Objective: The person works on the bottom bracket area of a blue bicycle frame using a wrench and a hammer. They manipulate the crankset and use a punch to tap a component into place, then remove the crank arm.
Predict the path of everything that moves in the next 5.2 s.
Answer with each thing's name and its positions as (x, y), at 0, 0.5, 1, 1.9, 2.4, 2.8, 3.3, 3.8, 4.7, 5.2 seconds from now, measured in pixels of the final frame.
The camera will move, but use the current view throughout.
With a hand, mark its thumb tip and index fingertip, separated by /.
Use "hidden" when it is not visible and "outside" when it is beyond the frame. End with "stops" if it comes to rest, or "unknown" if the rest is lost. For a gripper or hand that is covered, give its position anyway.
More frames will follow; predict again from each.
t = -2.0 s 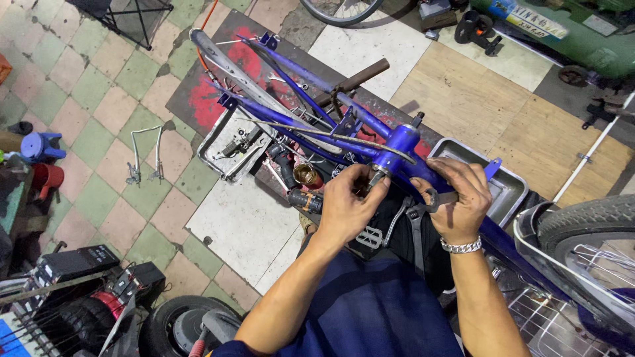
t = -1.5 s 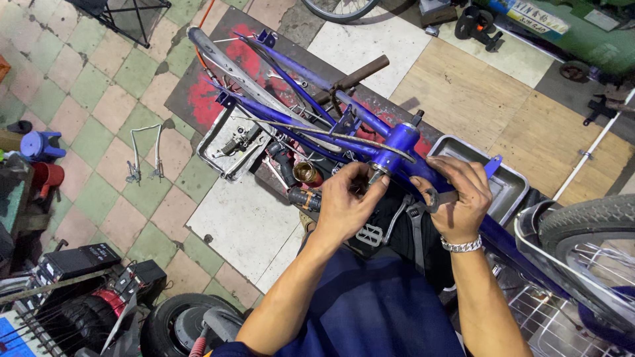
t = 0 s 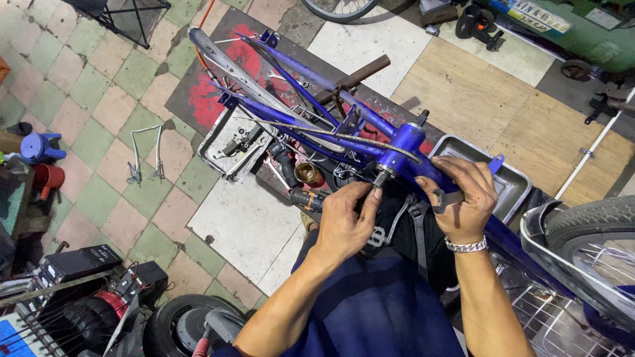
large combination wrench: (449, 198) (451, 199) (451, 202) (447, 199) (441, 215) (425, 206) (386, 210) (328, 164) (329, 167) (429, 215)
left hand: (379, 191)/(374, 192) (380, 191)/(376, 191) (392, 184)/(377, 184) (378, 191)/(373, 195) (381, 192)/(372, 198) (372, 196)/(365, 199) (351, 186)/(361, 219) (316, 158)/(327, 157) (328, 170)/(331, 150) (457, 262)/(459, 243)
right hand: (417, 176)/(435, 161) (419, 177)/(438, 162) (418, 180)/(438, 163) (417, 179)/(435, 163) (438, 219)/(445, 195) (419, 212)/(433, 210) (379, 202)/(378, 195) (351, 218)/(352, 211) (413, 243)/(412, 238) (487, 301)/(529, 301)

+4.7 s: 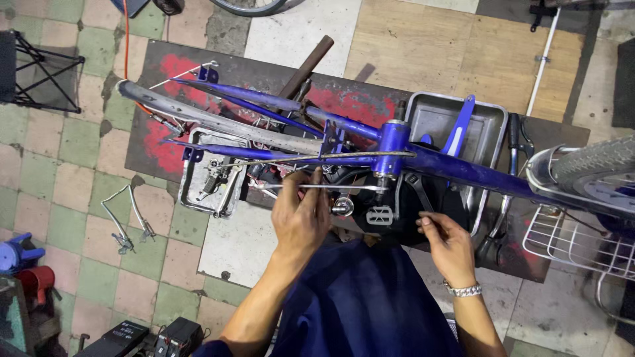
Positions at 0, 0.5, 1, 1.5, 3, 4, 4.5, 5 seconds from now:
large combination wrench: (322, 186) (443, 208) (411, 206) (327, 206) (404, 244) (320, 201) (444, 250) (360, 197)
left hand: (322, 189)/(318, 170) (487, 246)/(483, 227) (428, 267)/(437, 248) (273, 207)/(294, 193) (394, 198)/(425, 217) (235, 238)/(228, 223) (421, 228)/(450, 226) (368, 198)/(365, 188)
right hand: (425, 220)/(421, 214) (526, 268)/(565, 257) (416, 218)/(423, 211) (279, 210)/(262, 215) (419, 241)/(401, 278) (317, 199)/(291, 199) (469, 256)/(465, 302) (398, 240)/(399, 231)

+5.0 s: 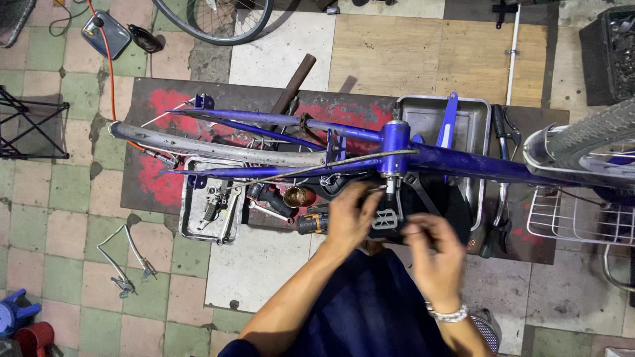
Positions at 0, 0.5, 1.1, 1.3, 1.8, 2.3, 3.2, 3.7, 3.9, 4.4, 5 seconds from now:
large combination wrench: (369, 191) (378, 187) (440, 201) (401, 205) (358, 221) (417, 203) (439, 203) (459, 195) (445, 148) (429, 132) (433, 132)
bottom bracket spindle: (391, 186) (391, 186) (391, 186) (391, 186) (391, 186) (391, 186) (391, 186) (382, 177) (387, 177) stops
left hand: (377, 191)/(374, 182) (425, 231)/(422, 204) (456, 266)/(463, 248) (348, 221)/(349, 215) (360, 198)/(412, 221) (435, 198)/(433, 205) (503, 293)/(506, 273) (379, 184)/(375, 190) (382, 182)/(381, 188) (381, 183)/(380, 189) (384, 178)/(379, 182)
right hand: (413, 228)/(412, 220) (387, 247)/(421, 214) (476, 209)/(479, 195) (401, 202)/(403, 206) (344, 226)/(319, 251) (426, 245)/(436, 226) (441, 188)/(414, 185) (454, 180)/(437, 189) (450, 146)/(442, 138) (423, 124)/(432, 130) (427, 122)/(433, 127)

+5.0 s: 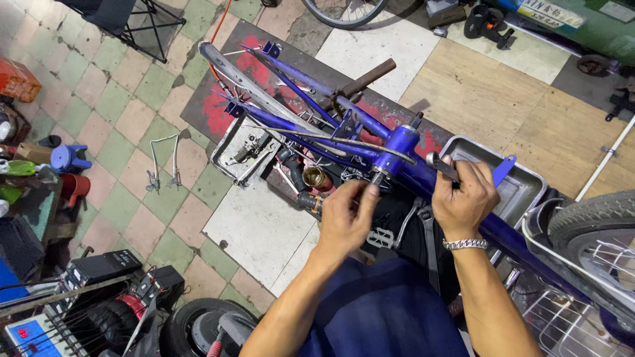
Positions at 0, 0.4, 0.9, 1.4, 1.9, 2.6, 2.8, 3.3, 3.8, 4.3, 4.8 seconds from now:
large combination wrench: (446, 170) (447, 171) (448, 170) (449, 170) (448, 173) (447, 173) (445, 172) (447, 174) (457, 104) (464, 107) (464, 105)
left hand: (374, 185)/(372, 189) (378, 173)/(384, 185) (378, 173)/(389, 184) (375, 175)/(390, 187) (374, 190)/(379, 203) (374, 191)/(377, 202) (375, 191)/(377, 203) (377, 190)/(377, 200) (356, 169)/(351, 166) (361, 147)/(349, 138) (363, 148)/(349, 137)
right hand: (444, 157)/(449, 165) (444, 157)/(449, 162) (444, 158)/(450, 166) (444, 158)/(451, 169) (443, 158)/(450, 167) (443, 158)/(450, 167) (443, 158)/(451, 167) (444, 158)/(451, 171) (424, 110)/(426, 121) stops

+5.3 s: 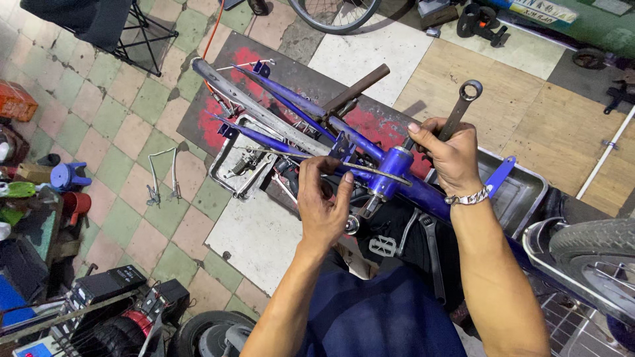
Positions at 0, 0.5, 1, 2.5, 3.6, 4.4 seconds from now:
large combination wrench: (449, 125) (447, 126) (446, 128) (445, 126) (401, 275) (259, 195)
bottom bracket spindle: (372, 206) (371, 207) (373, 204) (375, 210) (356, 221) (356, 221)
left hand: (350, 174)/(335, 161) (351, 176)/(336, 163) (359, 202)/(372, 223) (378, 209)/(374, 227) (341, 277)/(355, 271) (254, 227)/(260, 227)
right hand: (411, 129)/(416, 140) (409, 132)/(415, 141) (411, 129)/(417, 141) (416, 133)/(406, 139) (376, 285)/(367, 264) (264, 259)/(274, 251)

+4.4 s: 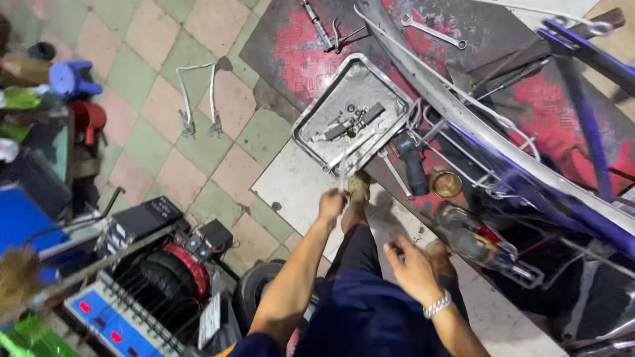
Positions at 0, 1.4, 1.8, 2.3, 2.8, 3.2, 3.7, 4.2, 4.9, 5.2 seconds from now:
large combination wrench: (362, 152) (353, 138) stops
crank arm with silver pedal: hidden (557, 285) (614, 318) outside outside outside hidden hidden hidden hidden
black cloth: (575, 271) (575, 271) (543, 262) (541, 258) (558, 264) (579, 258) (557, 275) hidden hidden hidden
gray metal block tool: (336, 130) (336, 130) (336, 130) (336, 130) (336, 130) (336, 130) (336, 130) (332, 129) (310, 111) (314, 118)
dark flat metal bar: (372, 113) (372, 113) (372, 113) (372, 113) (372, 113) (372, 113) (372, 113) (372, 113) (396, 114) (382, 112)
left hand: (345, 187)/(350, 188) (472, 275)/(471, 278) (494, 262)/(465, 242) (528, 276)/(516, 237) (558, 329)/(576, 308) (595, 277)/(580, 272) (489, 298)/(479, 275) (338, 143)/(337, 132) (323, 130)/(313, 123) (324, 138)/(316, 126)
right hand: (386, 247)/(391, 234) (529, 259)/(542, 266) (589, 290)/(608, 290) (529, 277)/(539, 264) (552, 278)/(549, 268) (584, 284)/(568, 274) (555, 297)/(571, 283) (365, 179)/(372, 164) (397, 127)/(410, 116) (380, 122)/(391, 105)

